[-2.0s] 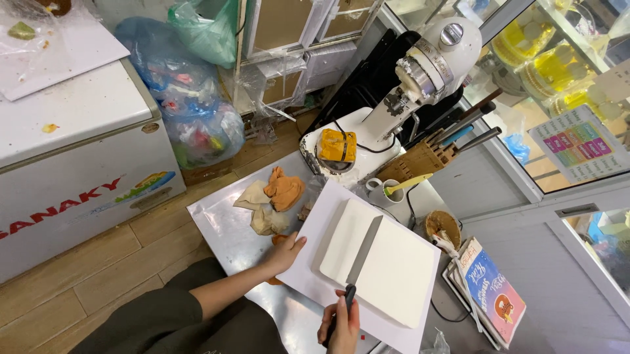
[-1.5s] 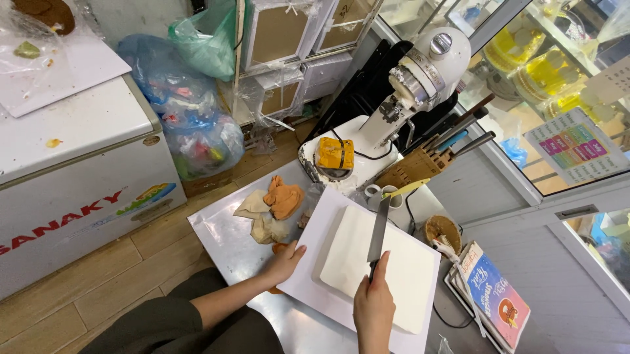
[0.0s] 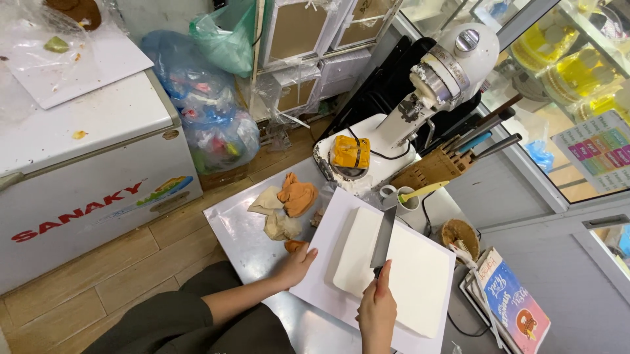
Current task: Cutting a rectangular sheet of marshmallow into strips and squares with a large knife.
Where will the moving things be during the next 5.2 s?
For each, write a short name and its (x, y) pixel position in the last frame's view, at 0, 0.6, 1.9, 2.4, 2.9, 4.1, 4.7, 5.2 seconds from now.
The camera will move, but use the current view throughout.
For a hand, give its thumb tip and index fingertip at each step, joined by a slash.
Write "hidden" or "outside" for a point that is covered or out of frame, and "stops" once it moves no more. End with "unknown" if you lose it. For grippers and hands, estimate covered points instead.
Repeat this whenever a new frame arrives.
large knife with black handle: (383, 243) (378, 242) hidden (353, 265) (401, 258) (374, 245) (373, 241) (373, 240)
left hand: (316, 249)/(313, 254) (315, 249)/(313, 252) (361, 243)/(361, 243) (353, 203)/(354, 204) (313, 247)/(313, 257) (307, 254)/(312, 248) stops

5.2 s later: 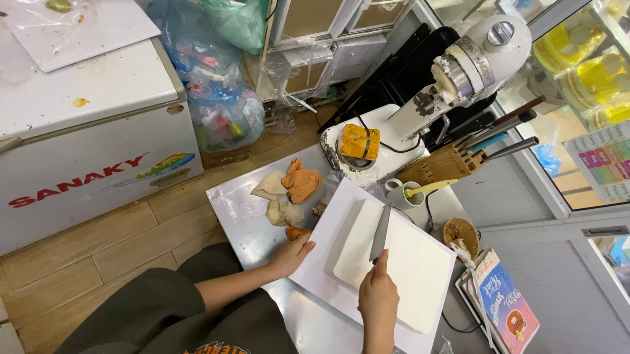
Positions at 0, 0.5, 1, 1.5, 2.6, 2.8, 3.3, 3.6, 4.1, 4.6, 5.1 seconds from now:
large knife with black handle: (380, 237) (376, 238) (374, 239) (374, 240) (372, 246) (373, 249) (371, 255) (370, 261) (367, 271) (362, 280) (360, 283)
left hand: (313, 243)/(316, 237) (313, 243)/(316, 237) (320, 247)/(315, 222) (324, 247)/(316, 216) stops
right hand: (373, 271)/(385, 251) (374, 266)/(382, 248) (372, 265)/(380, 247) (371, 264)/(379, 248) (368, 270)/(374, 266) (370, 272)/(373, 268) (367, 280)/(373, 276) (367, 287)/(371, 281) (362, 298)/(369, 292) (358, 307)/(364, 298) (350, 310)/(361, 309)

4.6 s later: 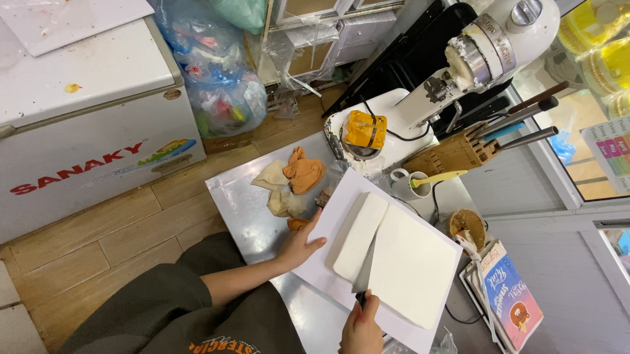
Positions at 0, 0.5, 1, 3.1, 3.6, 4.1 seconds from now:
large knife with black handle: (363, 276) (361, 278) (358, 283) hidden hidden (287, 284)
white square board: (376, 257) (376, 257) (376, 257) (383, 264) (379, 272) (381, 267)
white marshmallow sheet: (395, 259) (395, 259) (395, 259) (398, 262) (391, 271) (392, 263)
orange cloth: (296, 224) (296, 224) (296, 224) (296, 224) (288, 260) (287, 244)
left hand: (326, 241)/(318, 208) (325, 241)/(318, 208) (328, 241)/(321, 208) (326, 227)/(326, 202) (291, 222)/(293, 222) (273, 260)/(274, 251)
right hand: (358, 304)/(365, 294) (350, 305)/(361, 304) (344, 305)/(354, 311) unknown

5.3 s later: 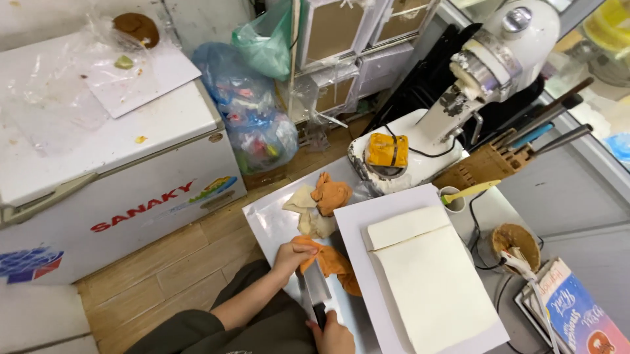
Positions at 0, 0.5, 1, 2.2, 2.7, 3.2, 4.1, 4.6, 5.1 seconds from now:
large knife with black handle: (315, 285) (385, 294) (468, 304) (453, 260) (440, 254) (435, 252) (427, 250) (423, 254) (421, 258)
orange cloth: (328, 260) (310, 256) (305, 247) stops
left hand: (313, 256)/(316, 252) (354, 256)/(352, 246) (329, 243)/(343, 257) (343, 262)/(343, 252) (342, 260)/(341, 251) (341, 260)/(340, 250) (338, 260)/(340, 252) (339, 260)/(342, 254) (347, 262)/(343, 251)

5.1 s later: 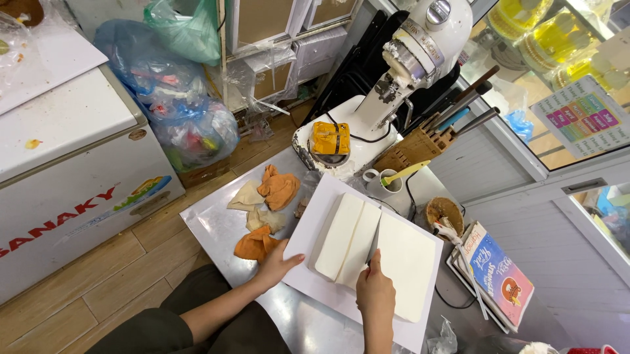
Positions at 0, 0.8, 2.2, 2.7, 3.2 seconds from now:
large knife with black handle: (373, 244) (373, 249) (370, 276) (366, 288) (359, 293)
right hand: (368, 271)/(378, 251) (371, 277)/(378, 256) (368, 305)/(376, 285) (361, 320)/(373, 295) (346, 331)/(365, 306)

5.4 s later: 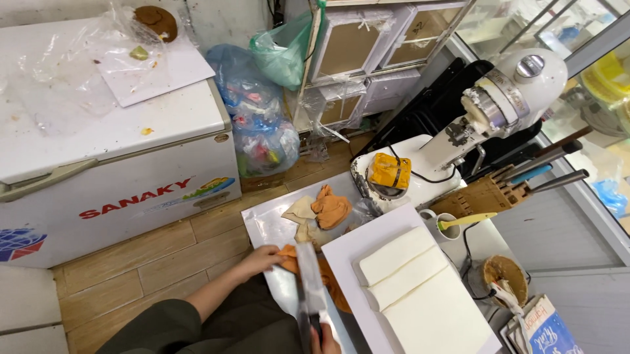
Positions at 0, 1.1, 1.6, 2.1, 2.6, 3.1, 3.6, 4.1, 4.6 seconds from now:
large knife with black handle: (310, 285) (301, 276) (343, 284) (396, 294) (465, 307) (456, 290) (454, 289) (450, 287) (444, 290)
orange cloth: (317, 270) (320, 262) (317, 249) (309, 235) stops
left hand: (287, 263)/(282, 261) (306, 250)/(307, 249) (311, 241)/(308, 233) (338, 246)/(338, 254) (341, 248)/(340, 255) stops
right hand: (312, 322)/(315, 319) (303, 306)/(311, 305) unknown

